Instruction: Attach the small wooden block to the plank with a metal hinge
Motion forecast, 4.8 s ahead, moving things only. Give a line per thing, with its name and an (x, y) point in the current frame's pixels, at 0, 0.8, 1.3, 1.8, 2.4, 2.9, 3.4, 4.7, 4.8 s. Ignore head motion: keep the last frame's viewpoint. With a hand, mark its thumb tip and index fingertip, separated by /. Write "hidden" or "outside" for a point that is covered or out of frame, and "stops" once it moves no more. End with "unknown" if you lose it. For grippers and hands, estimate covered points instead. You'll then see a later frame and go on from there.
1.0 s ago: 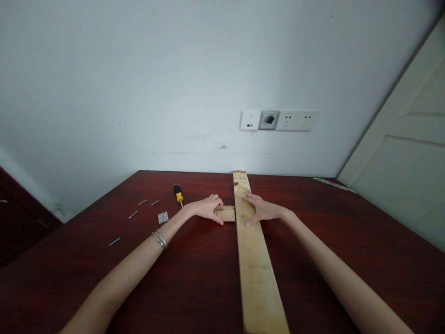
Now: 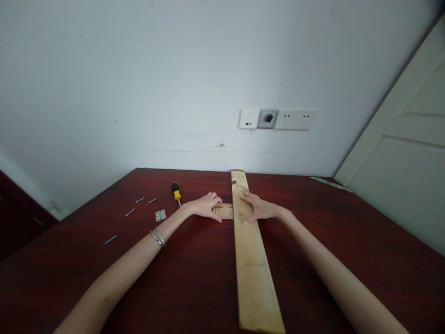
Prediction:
metal hinge: (161, 215) (161, 215) (161, 215) (161, 215) (160, 217) (161, 216) (161, 216) (233, 186) (232, 187)
left hand: (221, 222)/(221, 206) (221, 224)/(224, 199) (206, 193)/(209, 181) (159, 215)/(160, 207) (163, 222)/(160, 216) (162, 221)/(160, 216) (163, 220)/(161, 217) (230, 193)/(234, 182) (229, 195)/(233, 183)

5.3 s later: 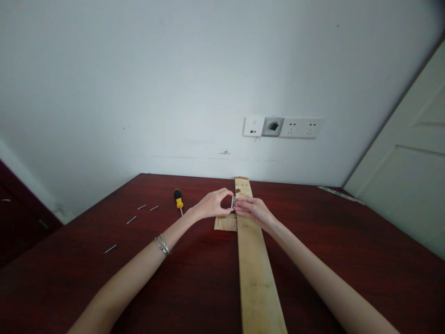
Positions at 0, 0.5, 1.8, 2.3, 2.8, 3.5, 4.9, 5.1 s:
right hand: (237, 203)/(236, 200) (236, 204)/(238, 204) (235, 206)/(236, 202) (230, 205)/(232, 201) (228, 202)/(229, 199) (225, 201)/(228, 198) (231, 206)/(233, 203) unknown

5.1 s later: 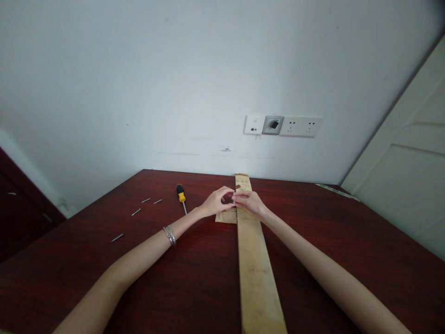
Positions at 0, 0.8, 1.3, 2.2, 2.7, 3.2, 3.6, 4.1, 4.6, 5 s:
left hand: (234, 206)/(235, 194) (234, 203)/(234, 189) (233, 202)/(235, 190) (233, 204)/(234, 191) (233, 204)/(235, 192) (234, 205)/(234, 191) (230, 202)/(230, 188) (234, 190)/(236, 195) (232, 192)/(236, 193) (231, 195)/(233, 193)

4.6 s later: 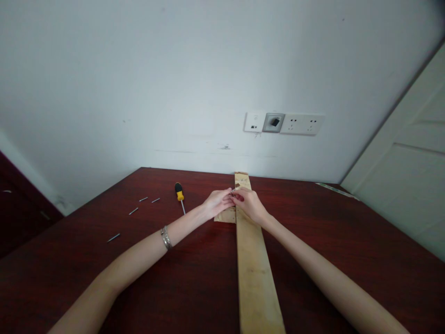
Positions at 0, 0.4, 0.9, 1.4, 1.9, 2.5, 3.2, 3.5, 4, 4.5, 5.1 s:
metal hinge: (233, 195) (231, 196) (230, 201) (236, 208) (235, 208) (236, 210) (235, 213) stops
left hand: (231, 191)/(235, 192) (230, 194)/(232, 192) (231, 198)/(232, 194) (225, 216)/(231, 202) (235, 218)/(241, 201) (235, 221)/(240, 207) (233, 221)/(235, 210) stops
right hand: (233, 197)/(230, 197) (234, 202)/(229, 190) (233, 208)/(229, 197) (235, 216)/(233, 203) (235, 215)/(232, 203) (236, 218)/(233, 205) (238, 218)/(234, 208) (238, 219)/(235, 209) stops

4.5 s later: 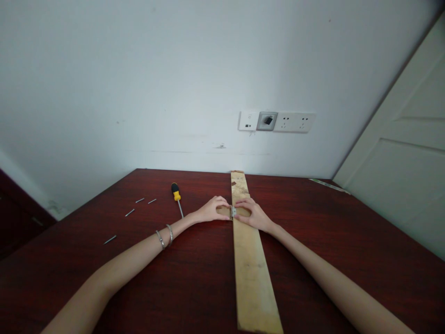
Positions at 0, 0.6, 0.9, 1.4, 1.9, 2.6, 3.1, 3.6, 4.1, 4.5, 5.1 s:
left hand: (229, 221)/(231, 209) (229, 222)/(231, 208) (229, 222)/(231, 208) (229, 222)/(231, 208) (229, 222)/(231, 208) (229, 221)/(231, 208) (229, 221)/(231, 208) (229, 221)/(230, 201) (227, 213)/(228, 196) (222, 201)/(224, 192) (149, 202)/(152, 200)
right hand: (236, 217)/(234, 208) (236, 217)/(235, 207) (238, 212)/(235, 207) (237, 216)/(234, 208) (237, 216)/(234, 208) (237, 216)/(235, 208) (237, 216)/(235, 208) (237, 216)/(234, 208) (238, 210)/(234, 207) (241, 205)/(235, 205) (241, 192)/(235, 192)

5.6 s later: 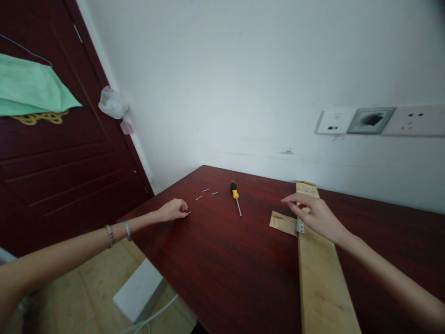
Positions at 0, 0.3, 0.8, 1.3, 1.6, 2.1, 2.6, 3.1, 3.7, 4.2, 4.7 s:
metal screw: (187, 213) (187, 213) (188, 213) (254, 196) (283, 188) (292, 198) (298, 204) (305, 213) (304, 220) stops
left hand: (187, 214)/(185, 213) (184, 215)/(184, 215) (185, 214)/(185, 214) (250, 198)/(250, 199) (281, 191)/(281, 193) (292, 200)/(292, 201) (296, 207)/(295, 208) (289, 203)/(290, 202) (279, 195)/(281, 195) stops
right hand: (289, 204)/(282, 204) (284, 206)/(276, 206) (285, 208)/(278, 210) (288, 208)/(283, 208) (295, 206)/(289, 205) (305, 201)/(299, 199) (300, 206)/(297, 205) (303, 210)/(302, 212) (304, 217)/(303, 218) (303, 219)/(302, 220) (306, 216)/(303, 214)

